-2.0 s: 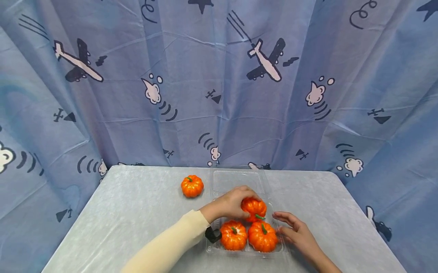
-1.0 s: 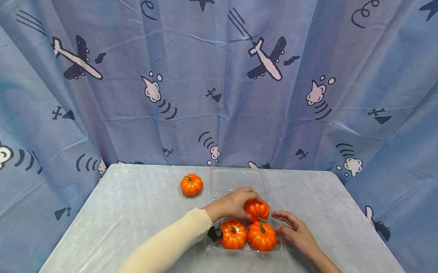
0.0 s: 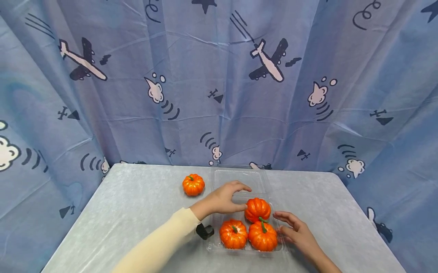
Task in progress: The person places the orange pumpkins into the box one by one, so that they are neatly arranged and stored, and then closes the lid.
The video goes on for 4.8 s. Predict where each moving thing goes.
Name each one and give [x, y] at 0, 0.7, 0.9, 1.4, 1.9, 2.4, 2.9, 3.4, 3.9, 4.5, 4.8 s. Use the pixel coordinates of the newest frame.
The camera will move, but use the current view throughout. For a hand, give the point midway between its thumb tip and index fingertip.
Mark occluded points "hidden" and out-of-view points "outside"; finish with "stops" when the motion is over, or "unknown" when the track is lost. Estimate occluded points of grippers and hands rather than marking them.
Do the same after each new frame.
left hand: [256, 199] [239, 179] [232, 174] [215, 166] [201, 166] [197, 174] [197, 180] [198, 181] [198, 182] [198, 181] [204, 182]

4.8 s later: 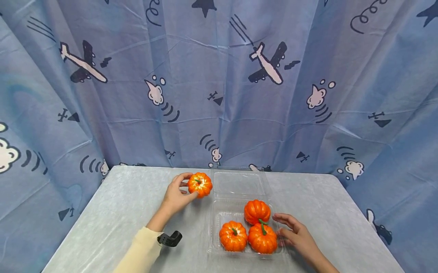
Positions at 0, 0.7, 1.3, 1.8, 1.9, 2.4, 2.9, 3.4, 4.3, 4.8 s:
small orange pumpkin: [200, 185] [218, 195] [226, 202] [228, 207] [228, 207] [228, 207] [228, 209] stops
left hand: [203, 183] [222, 193] [230, 200] [233, 206] [234, 206] [233, 203] [233, 207] [232, 206] stops

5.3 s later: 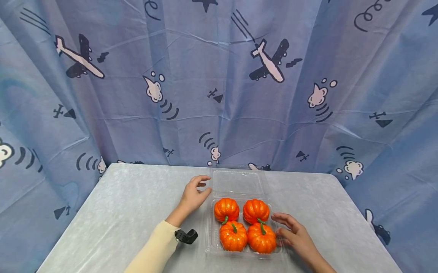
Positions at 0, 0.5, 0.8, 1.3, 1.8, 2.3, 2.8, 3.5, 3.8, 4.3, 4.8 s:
clear plastic box lid: [237, 182] [237, 182] [237, 182] [238, 178] [240, 169] [242, 170] [245, 177] [247, 195] [247, 205] [244, 217] [243, 223]
left hand: [218, 184] [217, 181] [218, 183] [219, 183] [219, 178] [218, 177] [217, 183] [215, 199] [214, 207] [214, 224] [216, 234]
right hand: [282, 220] [282, 219] [282, 220] [282, 220] [282, 220] [282, 220] [289, 220] [299, 221] [303, 224] [297, 231] [289, 239]

